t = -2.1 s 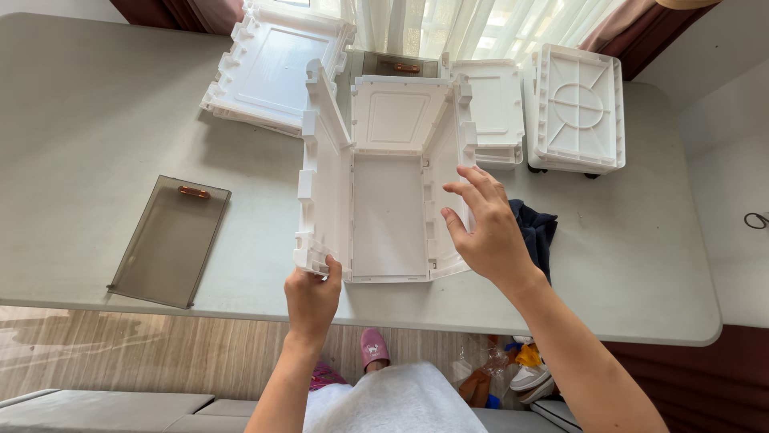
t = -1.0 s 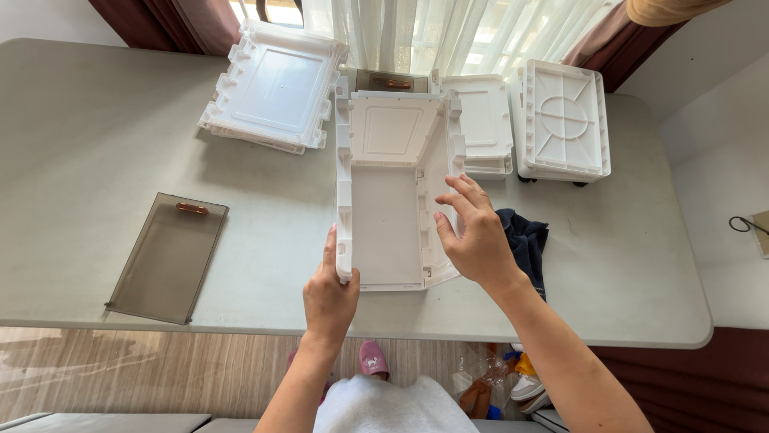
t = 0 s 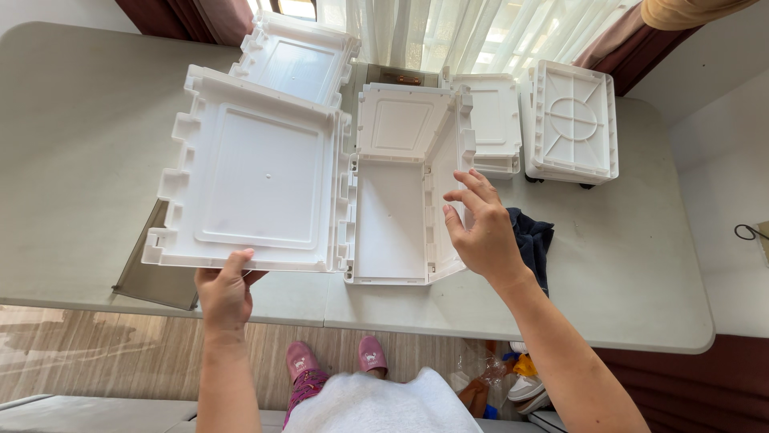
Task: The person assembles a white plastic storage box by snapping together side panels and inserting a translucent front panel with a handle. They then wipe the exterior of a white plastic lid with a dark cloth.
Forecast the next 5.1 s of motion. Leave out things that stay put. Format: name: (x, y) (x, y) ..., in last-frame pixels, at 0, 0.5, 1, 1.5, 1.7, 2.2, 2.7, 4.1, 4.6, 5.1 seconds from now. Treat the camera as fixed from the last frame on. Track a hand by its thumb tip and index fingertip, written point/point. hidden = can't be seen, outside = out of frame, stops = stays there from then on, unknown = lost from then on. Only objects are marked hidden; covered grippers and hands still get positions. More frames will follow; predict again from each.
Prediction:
white plastic side panel: (262, 176) (264, 184) (302, 194) (258, 187) (260, 192) (288, 234) (290, 173) (332, 186) (344, 183) (350, 179)
left hand: (247, 250)/(235, 234) (242, 257)/(237, 242) (301, 267)/(296, 261) (245, 267)/(231, 255) (219, 269)/(214, 257) (183, 254)/(209, 237) (212, 191)/(258, 181) (331, 268)/(318, 220) (345, 268)/(329, 213) (348, 266)/(333, 212)
right hand: (448, 210)/(445, 202) (448, 210)/(444, 202) (447, 209)/(445, 204) (433, 208)/(434, 196) (409, 213)/(406, 184) (378, 262)/(349, 223) (380, 235)/(360, 194) (309, 212)/(327, 165) (329, 213)/(341, 166) (338, 209)/(348, 165)

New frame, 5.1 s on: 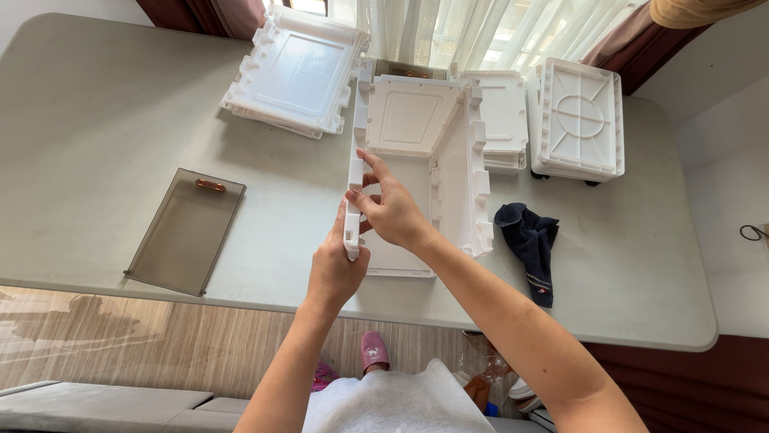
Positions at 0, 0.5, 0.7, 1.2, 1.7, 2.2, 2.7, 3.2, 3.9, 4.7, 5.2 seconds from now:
white plastic side panel: (359, 166) (355, 170) (355, 169) (352, 171) (352, 171) (352, 171) (349, 171) (340, 172) (349, 178) stops
left hand: (357, 249)/(342, 197) (357, 253)/(338, 202) (366, 247)/(340, 201) (340, 220)/(316, 178) (306, 143)/(297, 122) (324, 103)/(328, 98) (372, 118)/(365, 90) (353, 117)/(355, 82) (363, 119)/(362, 95) (362, 119)/(365, 95) (365, 120)/(369, 92)
right hand: (349, 192)/(358, 150) (372, 184)/(379, 143) (414, 167)/(418, 132) (440, 178)/(432, 156) (409, 135)/(400, 115) (387, 107)/(383, 80) (390, 100)/(386, 80) (406, 89)/(399, 83) (398, 94)/(394, 88) (400, 98)/(385, 85) (402, 98)/(384, 84)

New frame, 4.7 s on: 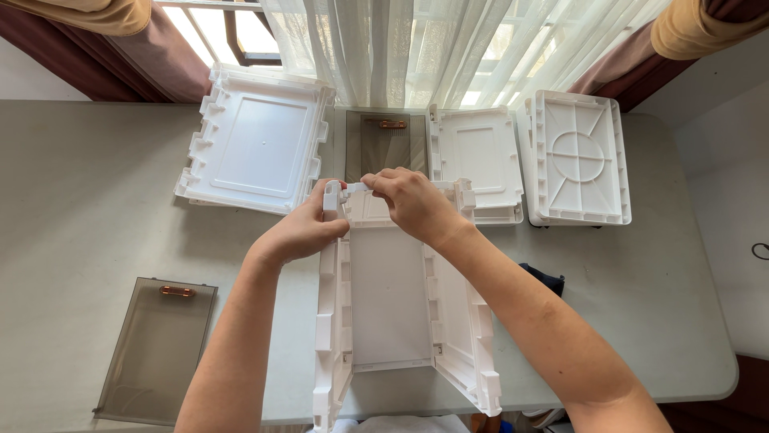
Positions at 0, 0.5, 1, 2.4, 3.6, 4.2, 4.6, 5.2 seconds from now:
white plastic side panel: (332, 307) (333, 303) (336, 303) (348, 294) (346, 293) (332, 294) stops
left hand: (344, 225)/(344, 188) (347, 226)/(348, 183) (347, 225)/(350, 183) (333, 202)/(350, 208) (355, 224)/(353, 191) (343, 225)/(345, 198) (347, 226)/(354, 198) (348, 226)/(355, 199)

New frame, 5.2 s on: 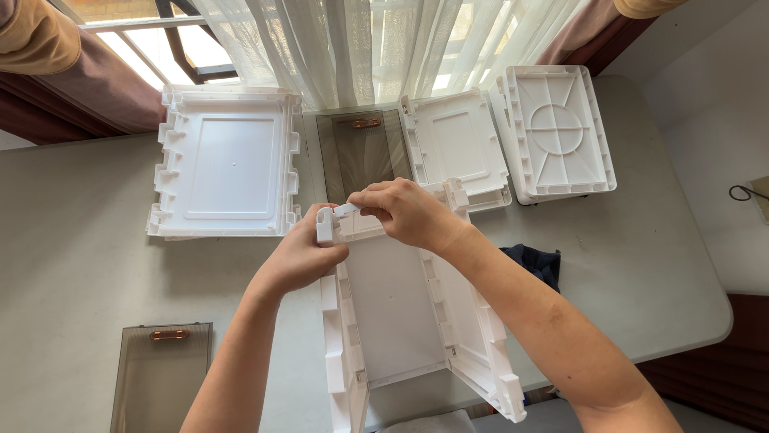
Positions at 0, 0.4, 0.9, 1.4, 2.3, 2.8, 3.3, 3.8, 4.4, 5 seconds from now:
left hand: (339, 249)/(341, 216) (336, 252)/(337, 220) (353, 250)/(342, 220) (341, 250)/(335, 225) (340, 252)/(339, 224) (342, 250)/(346, 228) (345, 250)/(351, 225) (349, 247)/(351, 224) (352, 236)/(347, 210) (317, 225)/(339, 224)
right hand: (367, 211)/(350, 201) (369, 212)/(352, 203) (365, 212)/(350, 202) (371, 211)/(354, 199) (362, 211)/(349, 201) (363, 209)/(348, 198) (364, 210)/(350, 199) (366, 211)/(350, 201) (374, 222)/(362, 194) (460, 224)/(460, 184)

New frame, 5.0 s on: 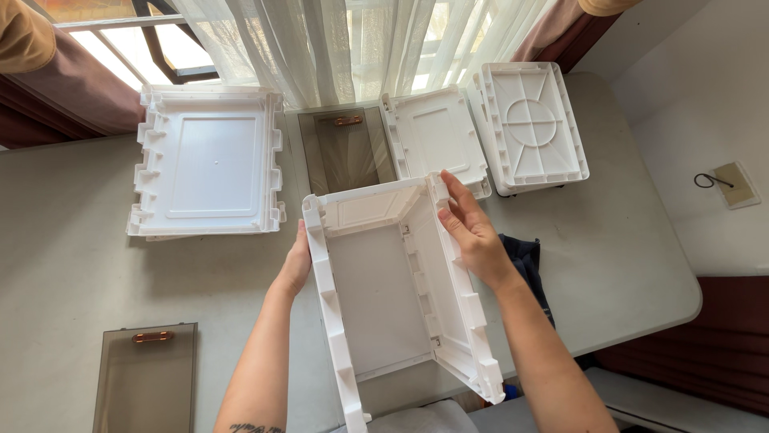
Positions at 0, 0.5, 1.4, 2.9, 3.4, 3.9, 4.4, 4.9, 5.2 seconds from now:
white plastic side panel: (333, 313) (333, 315) (341, 314) (328, 317) (328, 314) (359, 322) (343, 349) (358, 320) (367, 308)
partly assembled white plastic storage box: (390, 285) (387, 286) (387, 287) (388, 302) (370, 274) (344, 268) (336, 294) (350, 270) (344, 261)
left hand: (302, 220)/(325, 220) (287, 207)/(326, 200) (313, 191)/(330, 192) (357, 339)/(320, 294) (374, 353)/(333, 301) (414, 367)/(373, 311) (289, 348)/(269, 292) (280, 334)/(265, 292) (320, 329)/(296, 303)
right hand: (442, 212)/(441, 175) (437, 204)/(437, 170) (429, 194)/(425, 169) (448, 292)/(438, 228) (428, 243)/(420, 187) (407, 206)/(362, 178) (442, 270)/(436, 237) (446, 296)/(458, 267) (454, 270)/(460, 246)

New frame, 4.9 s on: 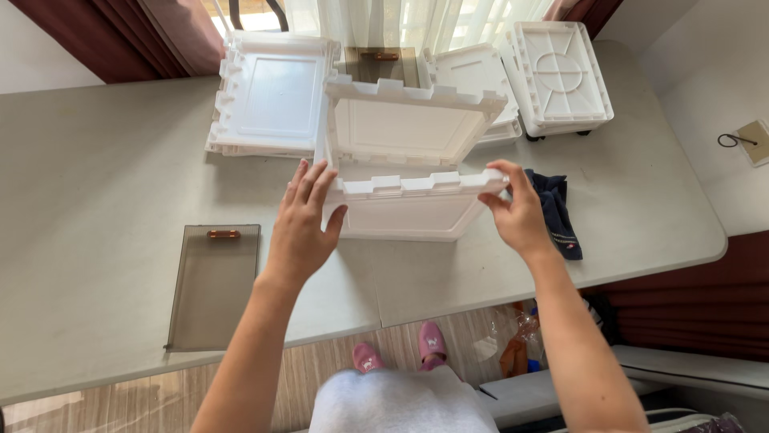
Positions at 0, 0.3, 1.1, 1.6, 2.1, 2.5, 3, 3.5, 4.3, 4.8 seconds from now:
left hand: (344, 208)/(334, 171) (375, 212)/(356, 186) (373, 212)/(364, 198) (373, 212)/(365, 197) (374, 211)/(366, 196) (372, 212)/(365, 197) (371, 213)/(365, 201) (375, 213)/(369, 191) (494, 201)/(491, 169) (503, 197)/(519, 175)
right hand: (479, 197)/(491, 168) (486, 173)/(493, 148) (489, 183)/(476, 180) (487, 186)/(479, 180) (471, 197)/(469, 182) (432, 209)/(422, 190) (426, 204)/(422, 198) (424, 205)/(418, 193) (459, 111)/(452, 78) (470, 96)/(449, 87)

